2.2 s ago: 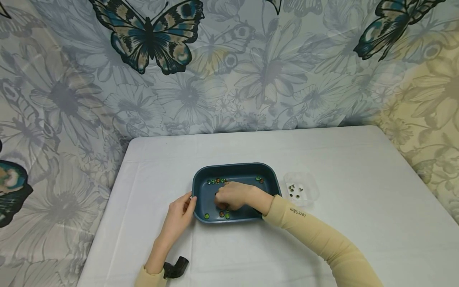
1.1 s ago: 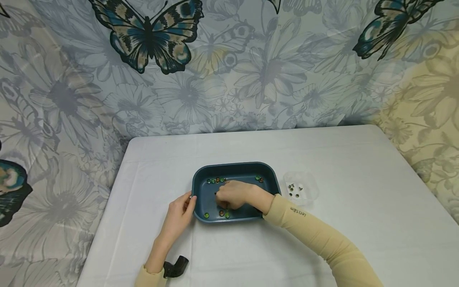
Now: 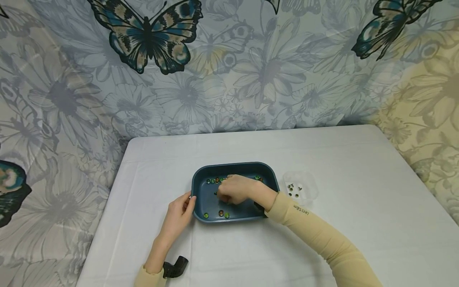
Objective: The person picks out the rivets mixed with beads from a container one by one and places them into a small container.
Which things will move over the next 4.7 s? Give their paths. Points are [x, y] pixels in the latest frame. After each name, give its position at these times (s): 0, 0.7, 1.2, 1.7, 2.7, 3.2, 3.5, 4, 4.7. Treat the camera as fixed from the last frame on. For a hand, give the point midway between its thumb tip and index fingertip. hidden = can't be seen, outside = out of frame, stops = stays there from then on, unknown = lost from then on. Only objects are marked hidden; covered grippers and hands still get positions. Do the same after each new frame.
right hand: [233, 203] [236, 196] [242, 190] [251, 186] [266, 185] [272, 185] [276, 185] [284, 183] [298, 182]

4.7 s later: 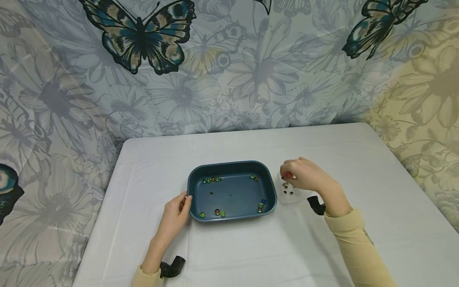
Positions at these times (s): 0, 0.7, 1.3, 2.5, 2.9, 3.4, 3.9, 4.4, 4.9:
right hand: [292, 180] [294, 180] [291, 180] [275, 178] [266, 179] [257, 180] [250, 182] [243, 183] [237, 185]

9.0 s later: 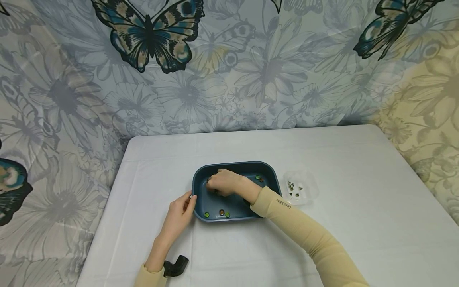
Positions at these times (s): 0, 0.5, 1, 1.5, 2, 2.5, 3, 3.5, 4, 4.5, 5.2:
right hand: [221, 194] [221, 194] [221, 194] [221, 194] [221, 193] [223, 190] [226, 189] [229, 188] [235, 186] [240, 186] [250, 184]

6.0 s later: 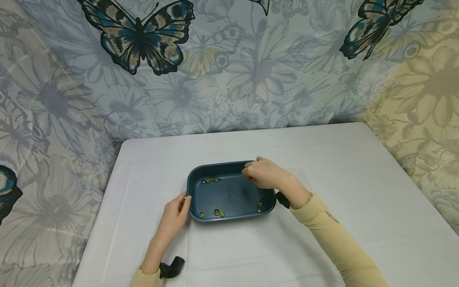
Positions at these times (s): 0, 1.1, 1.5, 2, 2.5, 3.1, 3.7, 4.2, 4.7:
right hand: [256, 181] [270, 180] [276, 180] [283, 179] [290, 180] [296, 183] [296, 183] [296, 182] [290, 179]

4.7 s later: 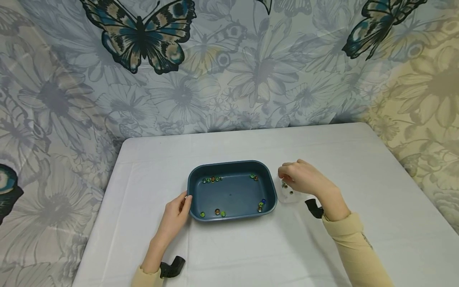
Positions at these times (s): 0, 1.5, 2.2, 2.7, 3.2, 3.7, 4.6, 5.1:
right hand: [292, 179] [265, 179] [252, 180] [245, 180] [239, 181] [234, 181] [229, 181] [227, 181]

